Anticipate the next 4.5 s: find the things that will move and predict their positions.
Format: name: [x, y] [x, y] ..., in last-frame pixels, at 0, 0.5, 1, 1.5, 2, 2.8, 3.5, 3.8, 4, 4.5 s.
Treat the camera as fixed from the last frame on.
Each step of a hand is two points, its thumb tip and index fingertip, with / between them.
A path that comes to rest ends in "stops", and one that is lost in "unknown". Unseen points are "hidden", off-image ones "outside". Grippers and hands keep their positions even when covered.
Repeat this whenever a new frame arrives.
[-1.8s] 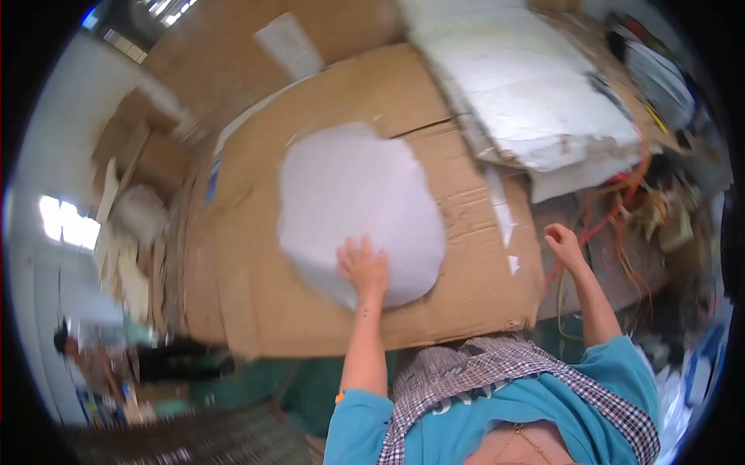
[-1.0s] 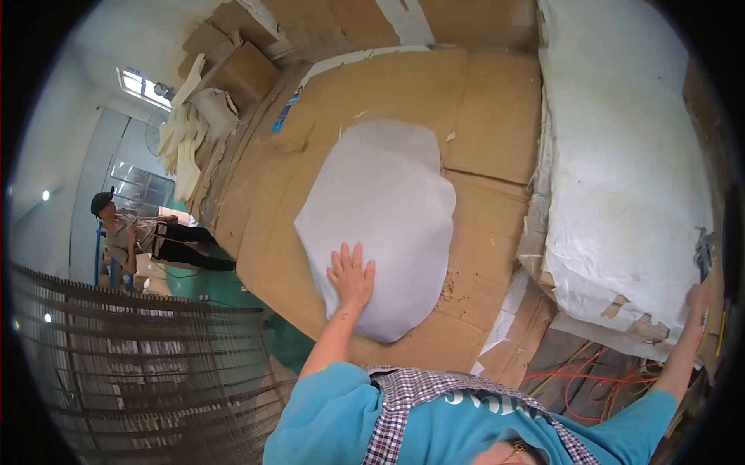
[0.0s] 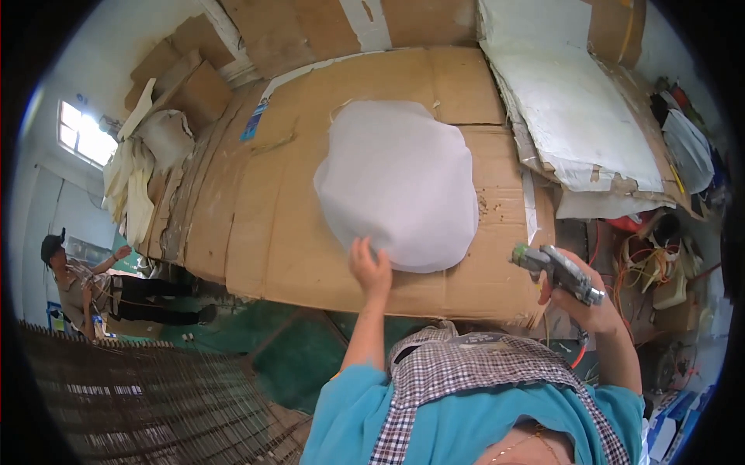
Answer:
metal spray gun: [559, 271] [585, 281] [604, 277] [610, 303] [628, 311] [623, 311] [617, 278] [613, 286] [613, 309] [615, 275]
left hand: [381, 252]/[368, 240] [328, 378]/[329, 378] [361, 355]/[362, 354] [368, 372]/[369, 373] [367, 348]/[367, 346] [395, 246]/[380, 247] [398, 247]/[391, 248] [413, 247]/[404, 245] [416, 248]/[405, 243] [426, 245]/[411, 237]
right hand: [554, 295]/[546, 251] [575, 298]/[574, 265] [590, 294]/[592, 250] [600, 322]/[602, 270] [619, 329]/[624, 282] [613, 331]/[616, 284] [605, 293]/[606, 262] [598, 310]/[602, 262] [602, 328]/[606, 281] [602, 293]/[603, 260]

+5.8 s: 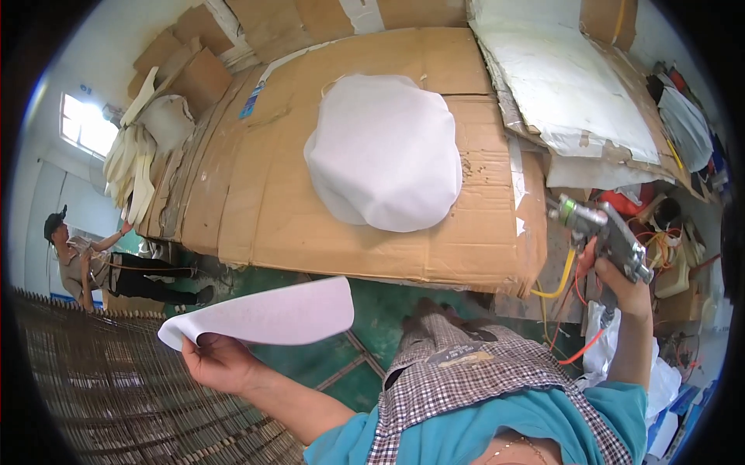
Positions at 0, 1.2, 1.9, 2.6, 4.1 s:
metal spray gun: [607, 232] [609, 333] [613, 294] [602, 290] [602, 214]
white fabric piece: [265, 314] [263, 338] [261, 330] [280, 303] [286, 309]
left hand: [180, 341]/[179, 321] [191, 338]/[189, 320] [191, 333]/[192, 319] [194, 315]/[196, 298] [202, 328]/[199, 310]
right hand: [598, 267]/[596, 225] [590, 376]/[604, 319] [594, 326]/[605, 271] [593, 322]/[596, 266] [594, 239]/[588, 225]

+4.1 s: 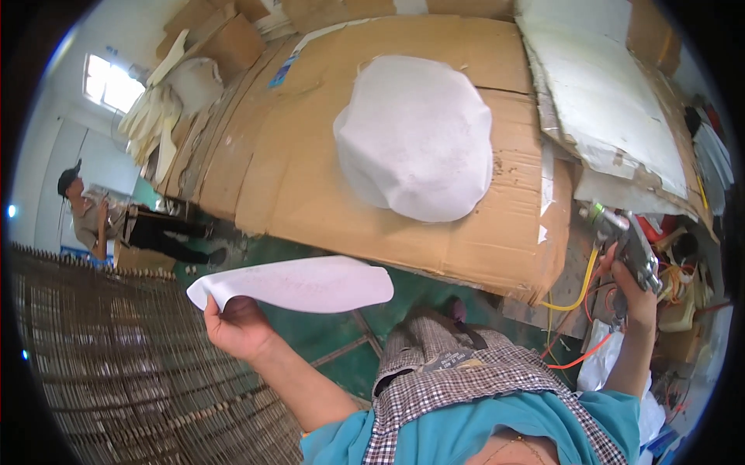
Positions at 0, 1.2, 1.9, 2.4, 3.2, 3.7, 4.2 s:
metal spray gun: [625, 242] hidden hidden [454, 203] stops
white fabric piece: [296, 285] [310, 320] [274, 314] stops
white fabric piece: [414, 138] hidden hidden [390, 146] [417, 158] [419, 178] [319, 236]
left hand: [208, 298]/[208, 279] [274, 349]/[276, 343] [301, 350]/[302, 352] [360, 256]/[361, 250] [395, 240]/[398, 241] [366, 234]/[370, 226] [280, 321]/[282, 305]
right hand: [615, 267]/[611, 251] [299, 283]/[297, 274] [312, 314]/[309, 310] [399, 202]/[396, 197] [460, 99]/[469, 93] [450, 88]/[453, 86] [298, 126]/[296, 132]

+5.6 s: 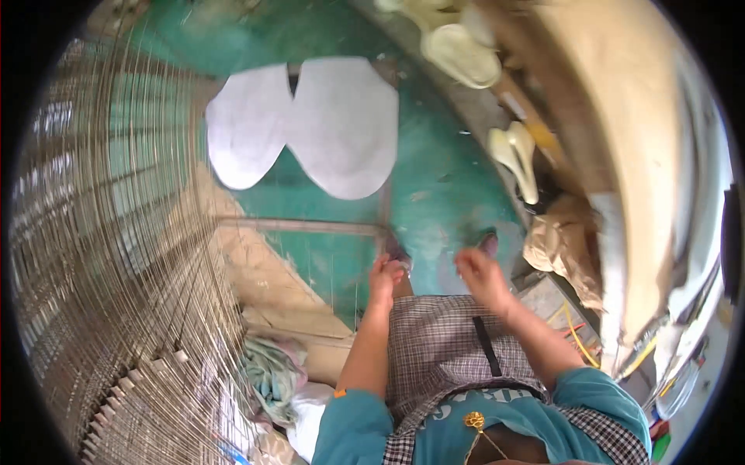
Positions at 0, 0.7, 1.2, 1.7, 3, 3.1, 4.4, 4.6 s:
metal spray gun: hidden [648, 330] [673, 403] hidden hidden hidden hidden hidden
left hand: [391, 262]/[385, 254] [697, 278]/[709, 255] [700, 242]/[710, 216] [687, 260]/[700, 232] [616, 254]/[617, 228] [615, 255]/[616, 230] [672, 254]/[664, 232] [676, 248]/[667, 234]
right hand: [464, 266]/[463, 258] [627, 349]/[654, 333] [656, 411]/[680, 389] unknown

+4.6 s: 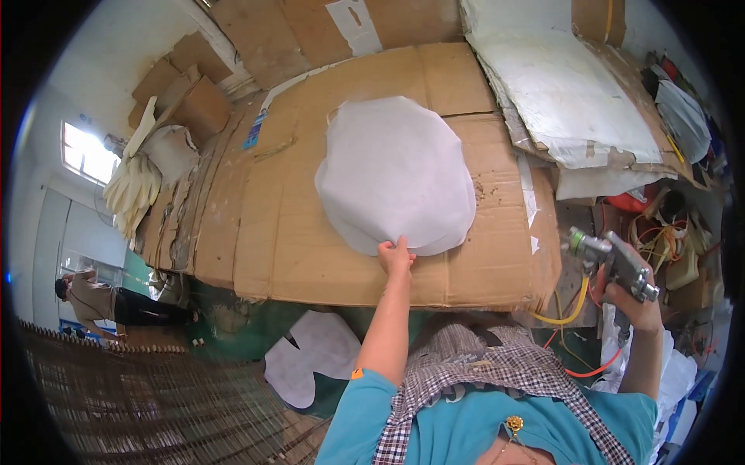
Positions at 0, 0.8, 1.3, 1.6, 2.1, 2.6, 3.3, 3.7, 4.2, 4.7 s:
metal spray gun: [616, 259] [613, 250] [614, 282] [622, 260] [607, 281] [622, 273] [621, 283] [619, 311] [622, 297] [608, 298]
white fabric piece: [396, 173] [398, 175] [396, 175] [395, 173] [311, 229] [260, 347] [278, 329] [279, 338] [277, 322] [287, 322]
left hand: [403, 237]/[395, 242] [411, 241]/[410, 241] [416, 239]/[414, 240] [419, 237]/[415, 238] [245, 274]/[249, 252] [189, 358]/[185, 341] [192, 352]/[188, 330] [197, 342]/[201, 319] [196, 341]/[195, 319] [206, 335]/[207, 315]
right hand: [608, 284]/[606, 235] [609, 282]/[605, 238] [612, 314]/[609, 263] [617, 293]/[613, 256] [608, 312]/[602, 262] [613, 303]/[611, 257] [616, 314]/[619, 265] [611, 341]/[613, 288] [612, 336]/[614, 274] [597, 338]/[595, 282]

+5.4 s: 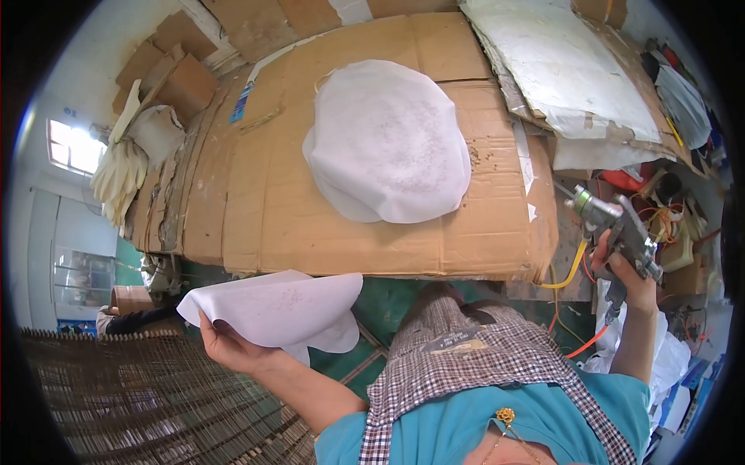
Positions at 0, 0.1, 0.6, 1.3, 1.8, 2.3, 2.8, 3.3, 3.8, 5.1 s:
metal spray gun: [618, 227] [607, 234] [492, 184] [492, 184] [492, 184] [492, 184] [492, 184] [492, 184] [492, 184] hidden
white fabric piece: [274, 309] [274, 308] [307, 336] [378, 398] [365, 429] [361, 434] stops
white fabric piece: [388, 141] [388, 141] [388, 141] hidden hidden hidden [374, 149] [384, 166] [404, 223] [392, 418]
left hand: [202, 314]/[207, 293] [202, 315]/[207, 293] [242, 376]/[238, 359] [376, 445]/[375, 440] outside [385, 418]/[385, 418] [370, 273]/[370, 266] [374, 246]/[376, 246] [389, 309]/[376, 298] [415, 417]/[410, 415]
right hand: [612, 259]/[610, 216] [604, 255]/[600, 211] [411, 268]/[407, 280] [353, 376]/[347, 374] [364, 427]/[361, 424] [384, 368]/[378, 364] [415, 211]/[412, 206] [436, 143]/[436, 140] [416, 112]/[422, 112] [415, 330]/[408, 328]

